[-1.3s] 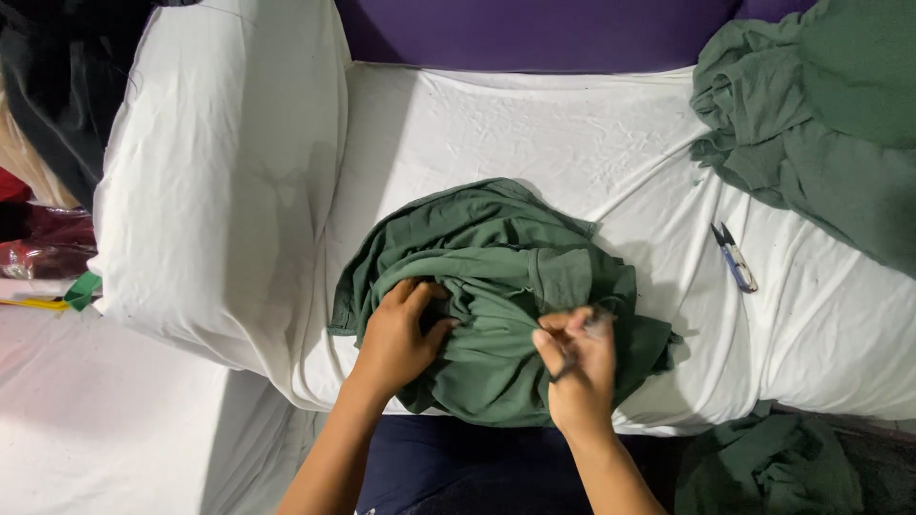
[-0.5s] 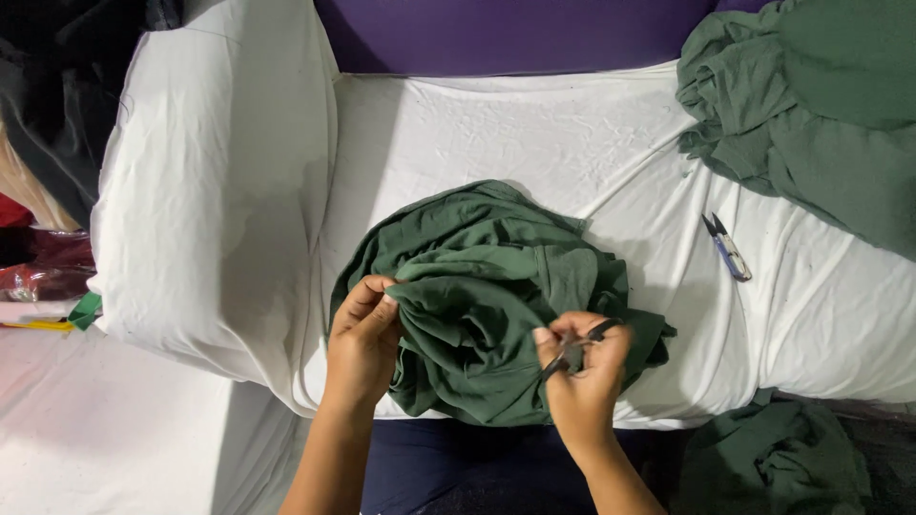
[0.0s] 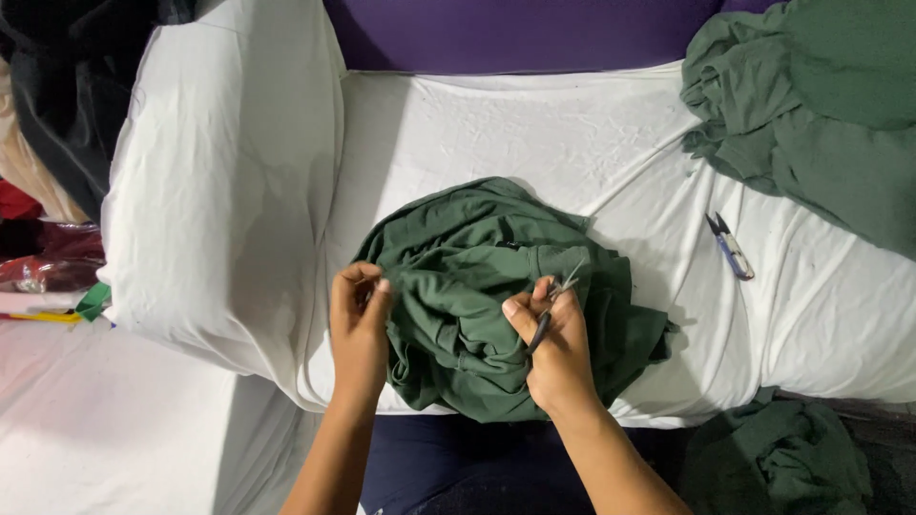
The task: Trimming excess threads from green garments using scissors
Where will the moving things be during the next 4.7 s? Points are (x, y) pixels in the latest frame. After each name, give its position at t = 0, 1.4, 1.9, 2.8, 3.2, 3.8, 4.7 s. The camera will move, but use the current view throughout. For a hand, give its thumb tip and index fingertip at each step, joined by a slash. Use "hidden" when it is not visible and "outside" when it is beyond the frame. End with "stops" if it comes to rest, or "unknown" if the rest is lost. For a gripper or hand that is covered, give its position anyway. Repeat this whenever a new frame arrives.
green polo shirt: (494, 298) (501, 302) (482, 294) (478, 250) (477, 263) (493, 252) (488, 263)
black-handled scissors: (547, 315) (575, 292) (612, 282) (645, 148) (610, 325) (836, 291) (709, 330)
left hand: (391, 284)/(385, 276) (398, 244)/(411, 259) (221, 168)/(223, 157) (311, 123)/(289, 93) (425, 370)/(391, 298) (292, 277)/(286, 261) (322, 346)/(341, 363)
right hand: (510, 302)/(535, 295) (537, 284)/(567, 276) (597, 294)/(610, 275) (609, 169)/(655, 135) (580, 346)/(626, 316) (749, 280)/(777, 274) (662, 320)/(691, 321)

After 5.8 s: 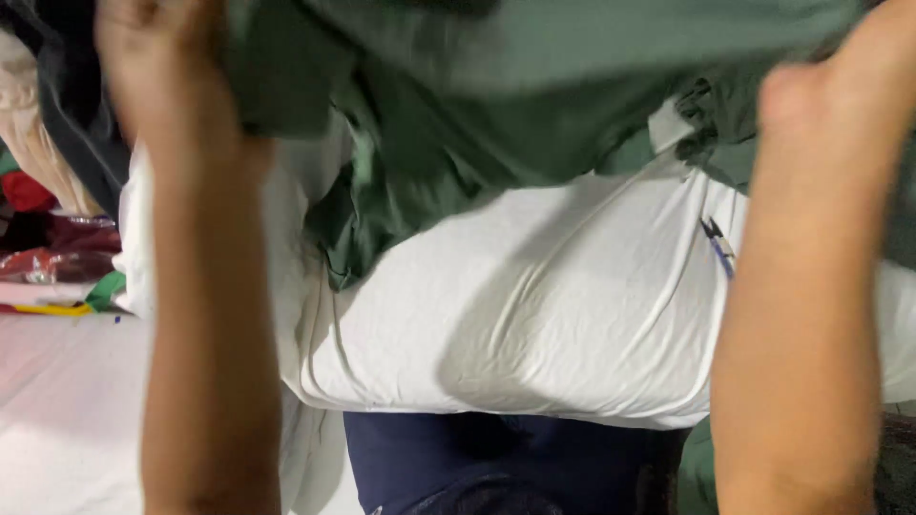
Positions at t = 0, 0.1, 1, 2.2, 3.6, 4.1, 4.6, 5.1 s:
green polo shirt: (487, 93) (491, 74) (475, 232) (484, 245) (479, 246) (471, 237) stops
black-handled scissors: hidden hidden (689, 325) (721, 393) (505, 376) (510, 373) (509, 382) (489, 382)
left hand: outside outside (302, 346)/(303, 336) (416, 408)/(415, 402) (449, 373)/(452, 370) (420, 347)/(428, 351) (429, 349)/(428, 345) (432, 347)/(428, 343)

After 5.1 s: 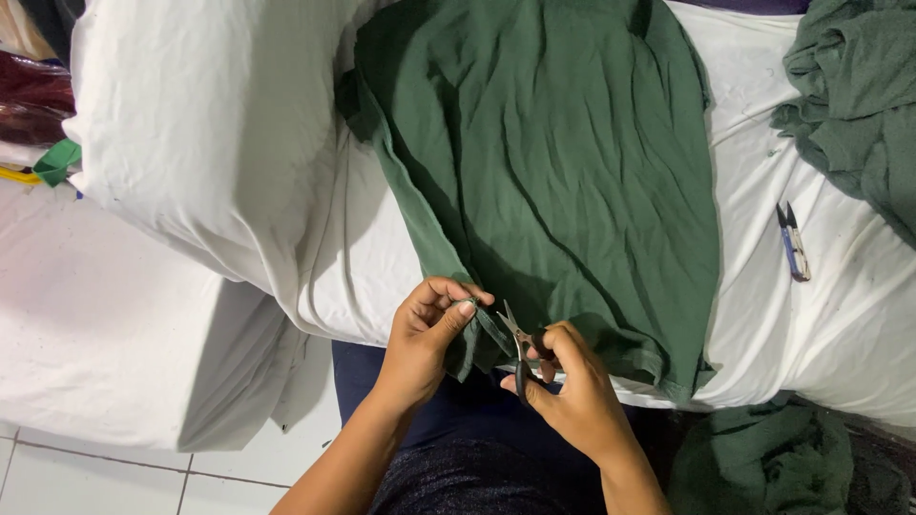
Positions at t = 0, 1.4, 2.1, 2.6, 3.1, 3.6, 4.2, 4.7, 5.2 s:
black-handled scissors: (522, 349) (539, 332) (564, 363) (588, 340) (593, 328) (593, 323) (590, 342) (568, 341) (564, 339)
left hand: (472, 304)/(467, 299) (478, 307)/(473, 301) (483, 341)/(474, 313) (528, 383)/(514, 326) (538, 357)/(533, 328) (536, 354)/(546, 319) (525, 339)/(532, 323) (517, 336)/(511, 341) (525, 343)/(515, 344)
right hand: (504, 384)/(541, 366) (510, 341)/(538, 322) (523, 370)/(560, 343) (546, 344)/(571, 333) (550, 334)/(570, 323) (549, 333)/(571, 318) (553, 341)/(578, 327) (540, 353)/(567, 340) (529, 343)/(541, 337)

